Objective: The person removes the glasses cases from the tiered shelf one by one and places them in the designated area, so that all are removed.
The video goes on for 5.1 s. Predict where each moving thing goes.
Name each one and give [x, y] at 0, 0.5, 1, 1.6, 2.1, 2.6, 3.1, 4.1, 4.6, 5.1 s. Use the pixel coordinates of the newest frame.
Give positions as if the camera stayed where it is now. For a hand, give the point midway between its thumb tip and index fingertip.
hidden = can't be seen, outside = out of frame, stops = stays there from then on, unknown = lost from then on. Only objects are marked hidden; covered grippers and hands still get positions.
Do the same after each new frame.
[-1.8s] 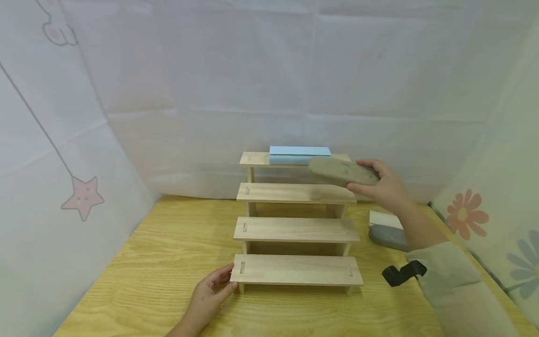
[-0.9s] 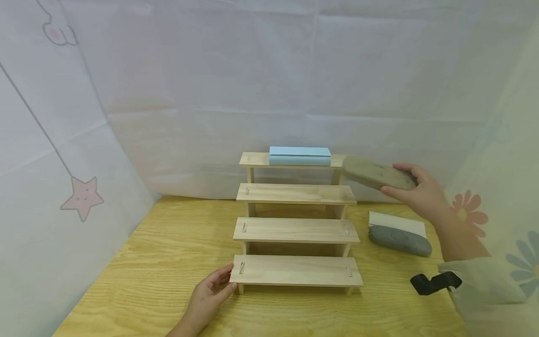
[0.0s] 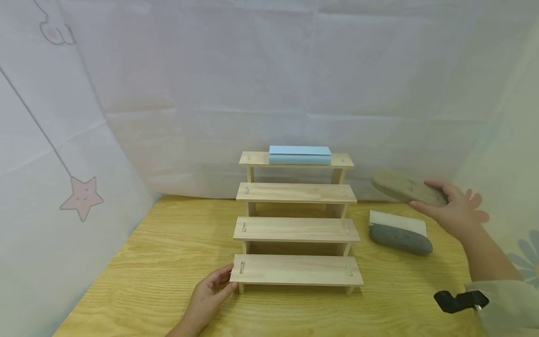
brown oval glasses case: [409, 190] [415, 202] [415, 213] [412, 227] [407, 239] [405, 249] [403, 255] stops
right hand: [412, 190] [417, 201] [417, 215] [415, 229] [410, 243] [407, 252] [405, 259] [402, 264] [402, 263] [407, 260]

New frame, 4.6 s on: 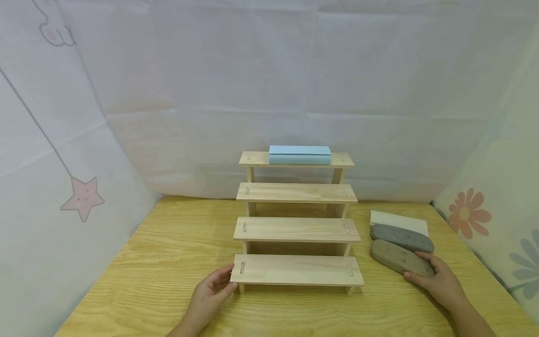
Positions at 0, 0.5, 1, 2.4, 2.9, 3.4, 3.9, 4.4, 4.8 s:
brown oval glasses case: [402, 259] [405, 258] [409, 257] [412, 248] stops
right hand: [404, 263] [408, 260] [418, 260] [424, 250] [424, 247] [419, 230] [410, 210] [397, 191] [381, 176]

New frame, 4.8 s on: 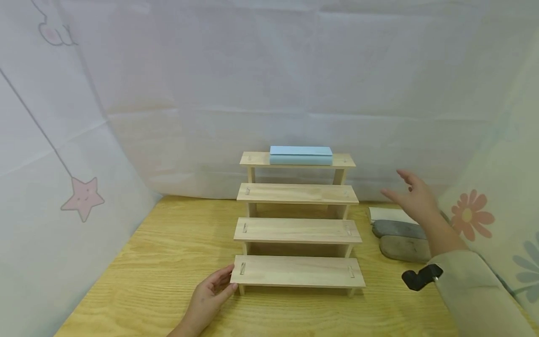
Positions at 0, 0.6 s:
right hand: [383, 177] [361, 162]

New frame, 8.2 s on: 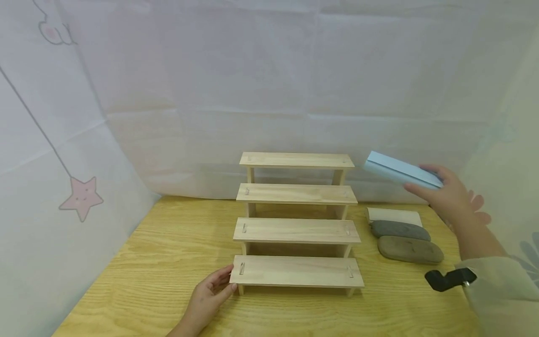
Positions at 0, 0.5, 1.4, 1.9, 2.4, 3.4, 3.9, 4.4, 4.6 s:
light blue rectangular glasses case: [403, 172] [413, 185] [423, 211] [425, 227] [426, 241] [425, 264] [424, 273] [423, 277] [422, 278]
right hand: [406, 174] [419, 186] [427, 214] [429, 233] [431, 243] [430, 270] [429, 278] [426, 281] [425, 281]

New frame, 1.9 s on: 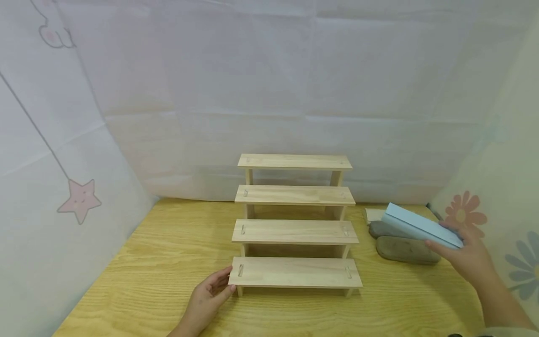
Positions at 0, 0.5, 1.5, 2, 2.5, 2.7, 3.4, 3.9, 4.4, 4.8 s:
light blue rectangular glasses case: [422, 227] [424, 241] [423, 263] [422, 273] [421, 277] stops
right hand: [427, 233] [429, 243] [428, 270] [427, 278] [424, 281] [423, 281] [421, 282] [419, 283] [419, 283] [424, 280]

